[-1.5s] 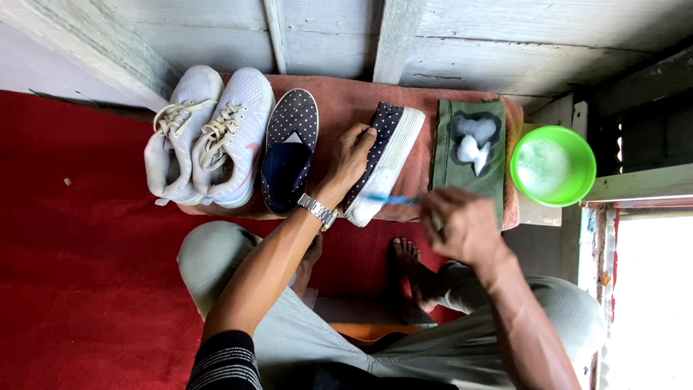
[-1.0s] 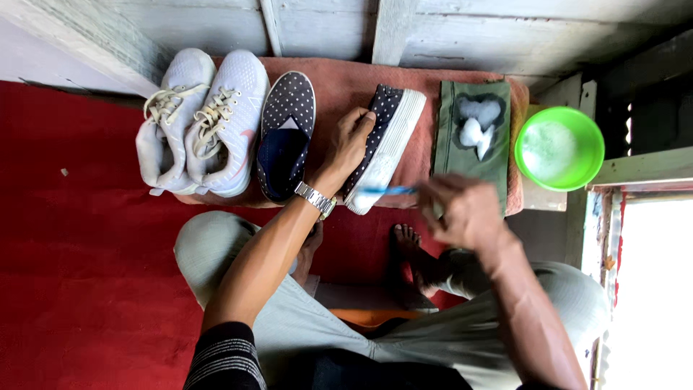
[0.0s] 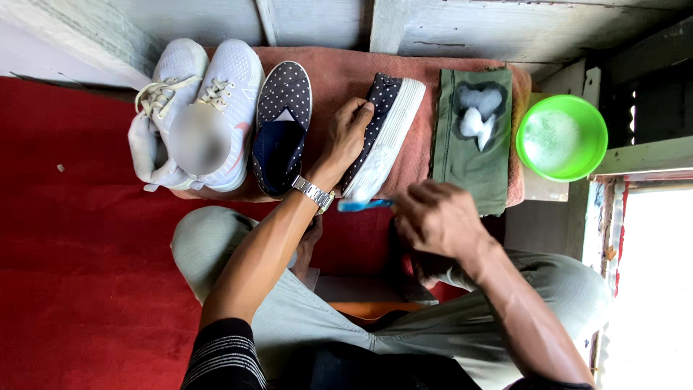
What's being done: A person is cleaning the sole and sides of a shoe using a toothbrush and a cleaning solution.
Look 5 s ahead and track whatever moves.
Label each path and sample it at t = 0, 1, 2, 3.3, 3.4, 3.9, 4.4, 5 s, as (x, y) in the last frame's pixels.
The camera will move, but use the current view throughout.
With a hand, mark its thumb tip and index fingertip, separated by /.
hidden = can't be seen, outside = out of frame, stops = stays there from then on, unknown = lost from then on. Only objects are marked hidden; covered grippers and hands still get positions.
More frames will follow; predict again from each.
blue toothbrush: (387, 203) (388, 203) (402, 198) (414, 181) (405, 190) (391, 199) (416, 180) (400, 196)
right hand: (403, 217)/(402, 206) (401, 213)/(408, 211) (410, 215)/(415, 198) (424, 190)/(431, 184) (415, 202)/(422, 195) (405, 211)/(408, 199) (427, 189)/(434, 184) (413, 206)/(421, 199)

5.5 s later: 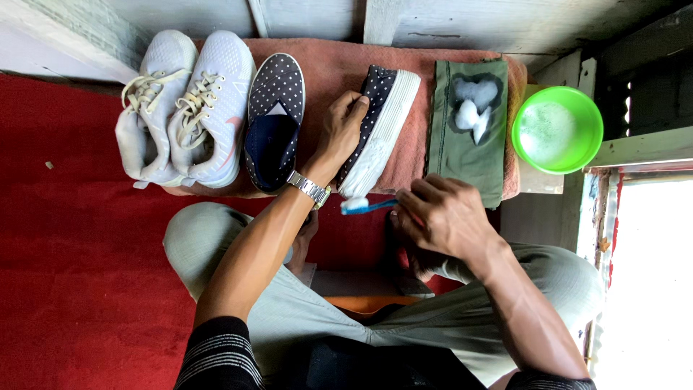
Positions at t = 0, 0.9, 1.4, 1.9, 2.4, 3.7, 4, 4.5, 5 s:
blue toothbrush: (389, 203) (389, 197) (409, 172) (396, 191) (404, 180) (399, 188) (410, 175) (388, 193) (415, 167)
right hand: (399, 211)/(405, 204) (399, 209)/(405, 202) (422, 187)/(417, 183) (409, 205)/(405, 204) (418, 192)/(416, 189) (409, 207)/(409, 203) (422, 188)/(420, 183) (399, 207)/(402, 198) (427, 178)/(426, 168)

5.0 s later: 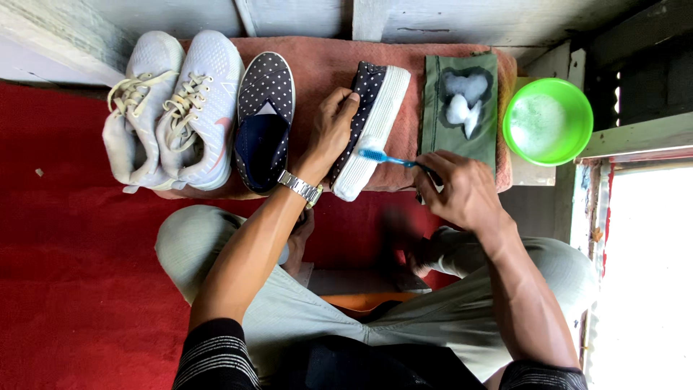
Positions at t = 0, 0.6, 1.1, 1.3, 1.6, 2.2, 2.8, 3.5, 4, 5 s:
navy polka-dot slip-on shoe: (368, 128) (368, 130) (366, 134) (367, 140) stops
blue toothbrush: (406, 164) (405, 162) (413, 154) (412, 165) (416, 155) (409, 159) (420, 144) (422, 138) (435, 120) (423, 139)
left hand: (354, 97)/(360, 104) (356, 94)/(364, 101) (364, 102)/(371, 110) (366, 103)/(371, 113) (365, 106)/(371, 116) (360, 106)/(363, 116) stops
right hand: (419, 174)/(418, 164) (414, 171)/(409, 163) (422, 162)/(417, 161) (423, 173)/(418, 164) (425, 164)/(419, 157) (420, 162)/(410, 163) (429, 152)/(421, 155) (435, 143)/(426, 146) (445, 133)/(441, 129) (435, 145)/(423, 142)

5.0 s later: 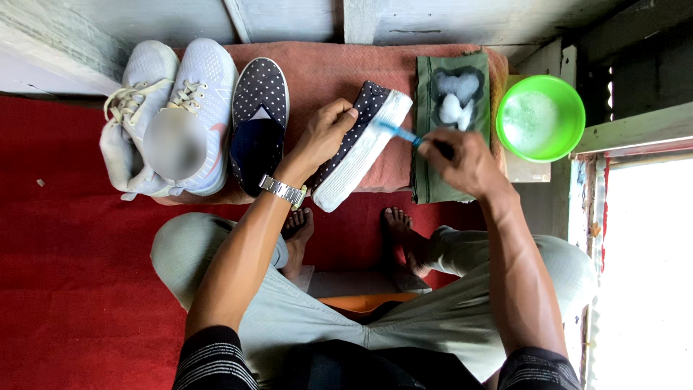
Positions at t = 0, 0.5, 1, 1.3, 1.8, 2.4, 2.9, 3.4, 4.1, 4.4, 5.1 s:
navy polka-dot slip-on shoe: (360, 143) (358, 143) (359, 144) (360, 144) (360, 141) (362, 138) (364, 138) (372, 113) (376, 105) (377, 113) (384, 111)
blue toothbrush: (417, 140) (433, 119) (419, 135) (423, 134) (458, 108) (450, 108) (445, 110) (467, 100) (460, 111) (456, 126) (463, 129)
left hand: (355, 111)/(358, 120) (354, 111)/(357, 119) (353, 113)/(359, 119) (362, 109)/(365, 116) (355, 104)/(361, 112) (357, 104)/(359, 114) (360, 104)/(361, 114) (353, 95)/(356, 103) (359, 100)/(368, 59) (369, 94)/(366, 77) (367, 99)/(366, 88)
right hand: (428, 146)/(417, 142) (442, 131)/(439, 125) (429, 144)/(425, 136) (433, 143)/(428, 135) (471, 119)/(463, 119) (461, 119)/(459, 116) (454, 122)/(453, 115) (477, 107)/(464, 109) (464, 119)/(463, 112) (469, 132)/(459, 123) (478, 141)/(464, 132)

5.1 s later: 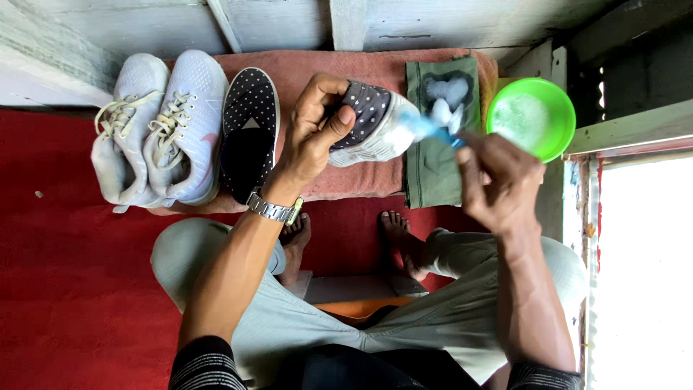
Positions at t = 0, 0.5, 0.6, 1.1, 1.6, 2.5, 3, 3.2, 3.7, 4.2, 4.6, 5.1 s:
navy polka-dot slip-on shoe: (368, 122) (368, 125) (366, 126) (362, 123) (364, 123) (371, 122) (370, 120) (370, 117) (369, 114) (363, 124) (348, 148) (345, 162)
blue toothbrush: (449, 138) (453, 132) (442, 143) (449, 134) (440, 132) (453, 139) (439, 151) (429, 156) (431, 150) (435, 151) (408, 158) (397, 150)
left hand: (350, 112)/(351, 100) (345, 112)/(348, 101) (345, 111)/(348, 100) (339, 109)/(342, 100) (343, 109)/(346, 99) (354, 107)/(356, 97) (352, 104)/(353, 96) (351, 101)/(352, 92) (356, 96)/(362, 103) (347, 95)/(356, 110) (339, 99)/(353, 104) (345, 106)/(353, 105)
right hand: (464, 150)/(451, 140) (465, 137)/(455, 140) (456, 149)/(446, 159) (460, 143)/(452, 137) (451, 141)/(437, 142) (470, 147)/(462, 141) (461, 160)/(453, 153) (446, 163)/(441, 156) (445, 157)/(441, 151) (452, 156)/(446, 151) (421, 163)/(419, 162) (409, 161)/(406, 151)

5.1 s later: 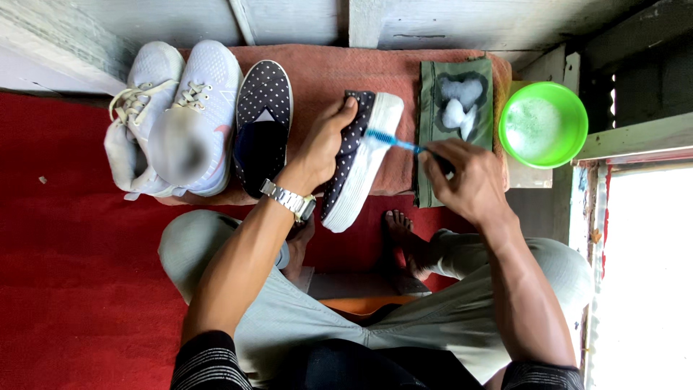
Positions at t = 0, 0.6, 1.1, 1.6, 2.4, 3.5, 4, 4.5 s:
blue toothbrush: (413, 147) (405, 145) (401, 152) (414, 129) (405, 141) (413, 130) (422, 116) (417, 127)
left hand: (362, 101)/(369, 101) (344, 91)/(352, 99) (345, 100)/(355, 111) (352, 106)/(361, 116) (354, 105)/(362, 118) (360, 102)/(367, 115) stops
right hand: (424, 159)/(421, 148) (417, 148)/(409, 144) (413, 157)/(405, 149) (424, 135)/(417, 130) (416, 150)/(409, 141) (423, 135)/(416, 136) (432, 127)/(424, 130) (428, 135)/(424, 128)

